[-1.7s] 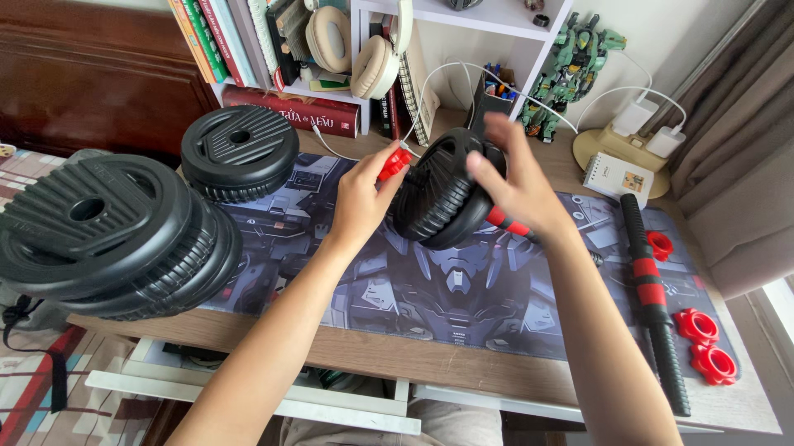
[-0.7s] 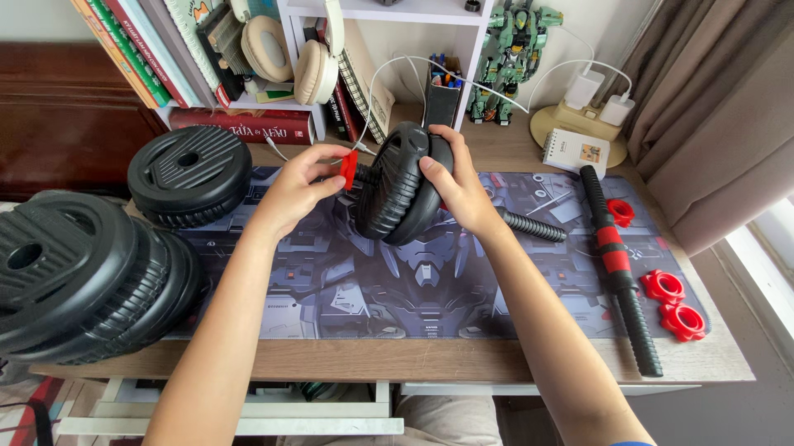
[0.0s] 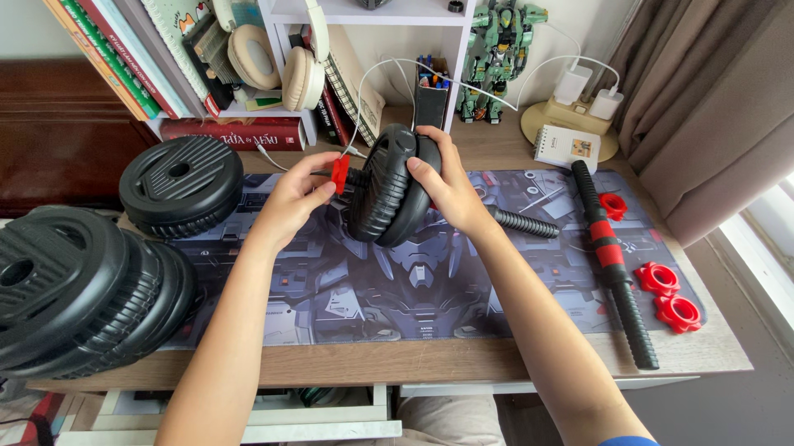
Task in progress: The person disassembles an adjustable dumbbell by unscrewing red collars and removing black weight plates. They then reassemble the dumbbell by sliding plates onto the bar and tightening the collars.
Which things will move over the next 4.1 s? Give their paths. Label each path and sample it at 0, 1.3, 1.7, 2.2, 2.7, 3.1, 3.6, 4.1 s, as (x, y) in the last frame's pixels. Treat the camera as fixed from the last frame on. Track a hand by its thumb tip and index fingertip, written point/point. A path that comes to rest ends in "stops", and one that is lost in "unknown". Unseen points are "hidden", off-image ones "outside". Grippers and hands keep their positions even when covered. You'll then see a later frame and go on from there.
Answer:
left hand: (333, 184)/(338, 161) (334, 178)/(341, 164) (339, 185)/(341, 161) (343, 187)/(348, 162) (351, 186)/(350, 161) (350, 187)/(345, 157) (350, 187)/(353, 157) (351, 198)/(351, 162)

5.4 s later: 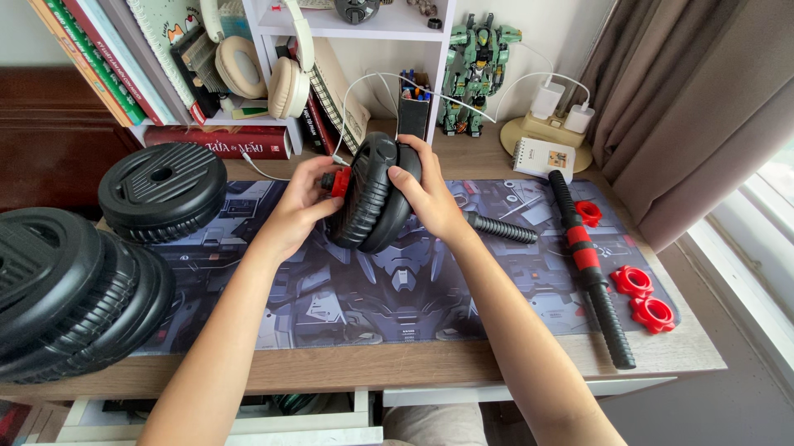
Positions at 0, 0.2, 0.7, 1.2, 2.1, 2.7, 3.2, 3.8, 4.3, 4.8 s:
red collar: (341, 183) (341, 180) (341, 184) (343, 180) (340, 191) (339, 190) (340, 190) (308, 203) (334, 191) (334, 188)
black and red dumbbell bar: (459, 216) (459, 216) (459, 216) (455, 218) (456, 220) (452, 218) (436, 214) (406, 203) (425, 212) (426, 213)
black ribbed weight plate: (363, 191) (363, 191) (363, 192) (360, 193) (360, 193) (359, 193) (359, 198) (324, 197) (353, 196) (353, 192)
black weight plate: (392, 202) (392, 202) (391, 203) (389, 202) (389, 203) (388, 204) (391, 203) (354, 198) (384, 199) (384, 196)
left hand: (340, 198)/(334, 165) (344, 191)/(343, 173) (345, 201)/(345, 174) (348, 187)/(347, 175) (344, 206)/(347, 182) (344, 205)/(347, 176) (342, 193)/(342, 178) (310, 186)/(316, 186) (333, 207)/(332, 178) (333, 200)/(333, 175)
right hand: (395, 172)/(400, 139) (395, 172)/(401, 139) (393, 173)/(401, 139) (395, 172)/(400, 140) (396, 171)/(399, 140) (390, 180)/(398, 142) (427, 236)/(430, 215) (403, 213)/(409, 210) (418, 219)/(412, 216) (431, 163)/(422, 140)

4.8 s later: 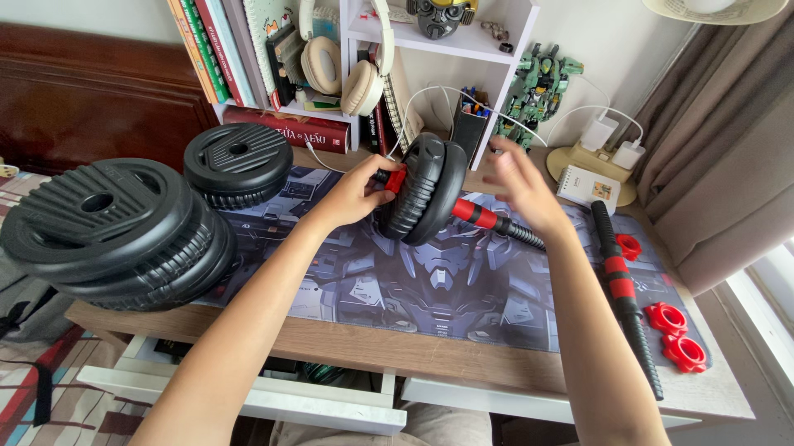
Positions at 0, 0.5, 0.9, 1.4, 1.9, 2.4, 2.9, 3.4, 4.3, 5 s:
black and red dumbbell bar: (478, 216) (487, 216) (489, 215) (475, 206) (474, 205) (465, 196) (506, 148) (496, 145) (459, 159) (464, 157)
black ribbed weight plate: (412, 187) (409, 183) (411, 184) (414, 181) (412, 182) (392, 188) (426, 215) (447, 244) (441, 248) (442, 249)
black weight plate: (440, 195) (435, 193) (437, 194) (443, 188) (441, 189) (417, 186) (436, 194) (454, 213) (452, 214) (446, 220)
left hand: (392, 192)/(397, 169) (400, 176)/(398, 168) (391, 192)/(398, 168) (399, 178)/(395, 159) (399, 177)/(397, 163) (405, 164)/(400, 163) (414, 193)/(408, 185) (428, 204)/(399, 152) (465, 185)/(459, 151) (448, 194)/(440, 177)
right hand: (493, 169)/(484, 148) (430, 183)/(448, 139) (437, 184)/(451, 140) (466, 215)/(468, 182) (460, 222)/(466, 208) (456, 214)/(464, 198) (499, 186)/(496, 165) (509, 184)/(495, 165) (607, 235)/(607, 219) (455, 172)/(465, 136)

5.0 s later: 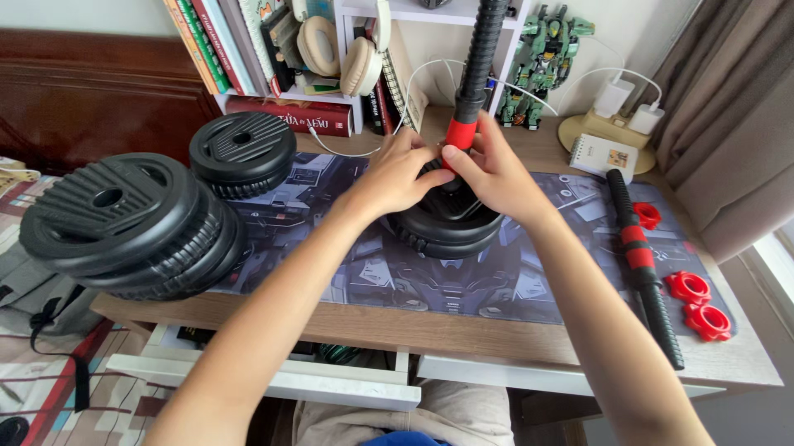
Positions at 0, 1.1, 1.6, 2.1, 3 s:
black weight plate: (242, 144) (260, 136) outside outside (465, 60)
left hand: (446, 175)/(438, 159) (293, 164)/(290, 113) (374, 56)/outside outside (473, 105)/(539, 43)
right hand: (451, 152)/(460, 114) (441, 149)/(443, 139) (442, 152)/(445, 147) (448, 153)/(451, 146) (434, 150)/(436, 141)

